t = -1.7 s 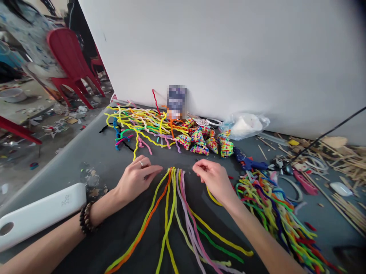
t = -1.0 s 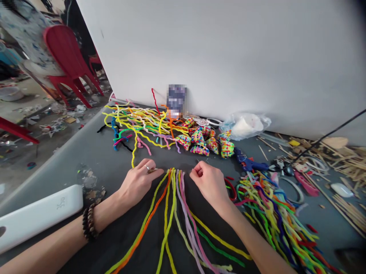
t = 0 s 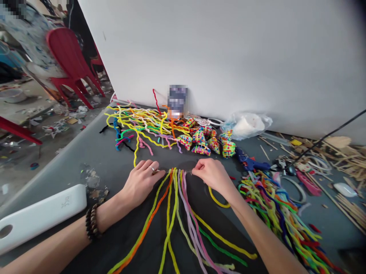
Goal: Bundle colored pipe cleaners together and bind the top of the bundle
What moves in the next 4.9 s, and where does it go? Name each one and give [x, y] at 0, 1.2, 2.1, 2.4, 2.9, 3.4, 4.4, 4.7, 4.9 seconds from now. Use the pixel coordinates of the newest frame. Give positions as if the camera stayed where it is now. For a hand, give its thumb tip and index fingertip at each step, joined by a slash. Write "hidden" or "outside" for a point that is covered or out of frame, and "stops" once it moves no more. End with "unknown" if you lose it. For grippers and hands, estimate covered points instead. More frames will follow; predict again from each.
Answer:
red and yellow scissors: [216, 199] [216, 199] [216, 199] [216, 199] [216, 199] [216, 199] [234, 184] [224, 185] [179, 204]
left hand: [154, 173]/[165, 173] [158, 175]/[173, 170] [155, 169]/[162, 168] [153, 168]/[162, 167] [139, 171]/[157, 165] [139, 173]/[155, 169] [145, 171]/[152, 169] [143, 171]/[153, 169] [146, 172]/[153, 169]
right hand: [195, 171]/[197, 174] [213, 178]/[191, 172] [181, 169]/[164, 171] [177, 170]/[165, 171] [168, 174]/[166, 172] [185, 168]/[179, 164] [232, 182]/[236, 187] [221, 178]/[216, 188] [183, 187]/[171, 210]

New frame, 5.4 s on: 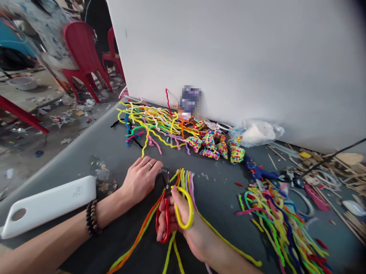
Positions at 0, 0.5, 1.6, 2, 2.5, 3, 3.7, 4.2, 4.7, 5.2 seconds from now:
red and yellow scissors: [173, 202] [171, 206] [192, 171] [169, 172] [227, 189] [232, 192] stops
bundle of colored pipe cleaners: [184, 184] [184, 184] [184, 184] [184, 184] [184, 184] [191, 208] [193, 204] [192, 201] [192, 206] [192, 206]
left hand: [158, 169]/[161, 168] [159, 169]/[160, 169] [157, 165]/[158, 166] [152, 164]/[157, 164] [154, 169]/[164, 164] [174, 186]/[188, 177] [176, 191]/[190, 180] [175, 190]/[189, 179] [176, 188]/[195, 177] [163, 170]/[168, 165]
right hand: [179, 183]/[157, 206] [172, 189]/[155, 209] [180, 171]/[181, 180] [168, 168]/[171, 179] [230, 189]/[236, 195] [211, 186]/[194, 173] [196, 187]/[185, 179] [198, 188]/[185, 178] [236, 143]/[226, 139] [234, 128]/[230, 129]

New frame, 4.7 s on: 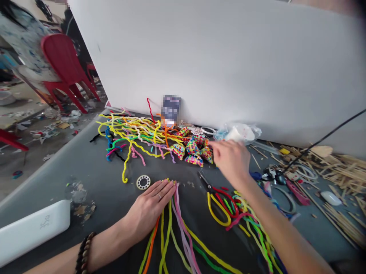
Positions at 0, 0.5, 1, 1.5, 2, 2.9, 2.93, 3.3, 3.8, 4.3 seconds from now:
small tape roll with perforated core: [143, 182] [144, 182] [160, 169] stops
thin white tape ring: [210, 130] [210, 128] [210, 159] [168, 219] [169, 226] [168, 220] [168, 220] [167, 218] [169, 217] [167, 212]
left hand: [159, 201]/[178, 187] [144, 184]/[150, 178] [155, 170]/[160, 172] [164, 223]/[171, 224] [155, 233]/[166, 228] [158, 237]/[168, 235] [158, 238]/[168, 236] [160, 239]/[167, 242] [160, 240]/[168, 244] [161, 233]/[169, 228]
right hand: [216, 148]/[207, 144] [216, 132]/[213, 133] [216, 176]/[214, 175] [180, 224]/[183, 231] [175, 235]/[177, 239] [174, 231]/[169, 238] [174, 232]/[169, 238] [171, 235]/[170, 241] [170, 236]/[174, 244] [172, 234]/[164, 228]

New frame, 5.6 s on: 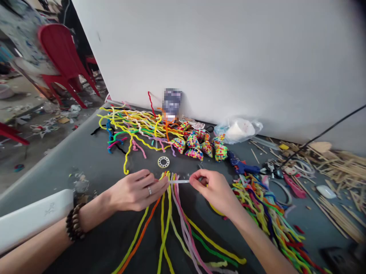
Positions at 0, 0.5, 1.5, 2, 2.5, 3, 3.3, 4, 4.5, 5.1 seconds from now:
thin white tape ring: [170, 182] [174, 175] [175, 175] [145, 166] hidden hidden hidden hidden [138, 170] hidden
left hand: [160, 186]/[168, 185] [169, 175]/[172, 175] stops
right hand: [190, 178]/[190, 182] [192, 176]/[192, 181] [192, 176]/[192, 179] [207, 184]/[187, 182] [211, 182]/[188, 181] [188, 179]/[179, 175] [187, 178]/[174, 174] [170, 173]/[165, 172] [168, 172]/[165, 174] [172, 172]/[172, 173]

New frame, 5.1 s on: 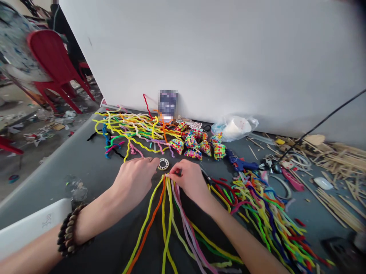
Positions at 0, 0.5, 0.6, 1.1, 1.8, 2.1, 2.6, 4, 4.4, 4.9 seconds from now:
thin white tape ring: hidden hidden hidden [158, 184] [149, 181] [153, 172] [120, 165] [125, 182] [123, 180] [112, 182]
left hand: [149, 169]/[153, 172] [149, 175]/[153, 175] [149, 175]/[153, 174] [150, 172]/[154, 171] [154, 170]/[163, 171] [142, 169]/[146, 177] [143, 175]/[159, 174] [146, 184]/[164, 175] [142, 184]/[163, 175] [132, 185]/[153, 178]
right hand: [172, 174]/[172, 175] [169, 173]/[170, 175] [168, 173]/[169, 175] [170, 169]/[168, 164] [173, 170]/[176, 173] [177, 172]/[179, 175] [174, 173]/[177, 176] [177, 176]/[178, 175] [186, 176]/[178, 179] [174, 176]/[156, 178]

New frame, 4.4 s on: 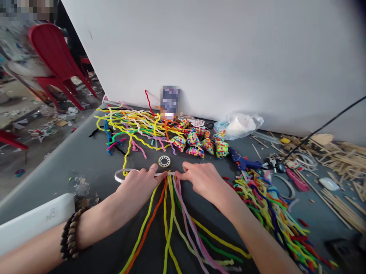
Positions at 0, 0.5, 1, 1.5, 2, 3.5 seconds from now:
thin white tape ring: [125, 176] [114, 178] [115, 175] [116, 173] [116, 170] [131, 187]
left hand: [144, 180]/[164, 172] [134, 182]/[154, 175] [136, 180]/[146, 175] [138, 176]/[140, 178] [140, 173]/[139, 178] [132, 201]/[138, 186]
right hand: [188, 173]/[179, 176] [176, 173]/[158, 175] [164, 175]/[152, 175] [151, 172]/[146, 172] [150, 175]/[145, 174] [146, 185]/[143, 178]

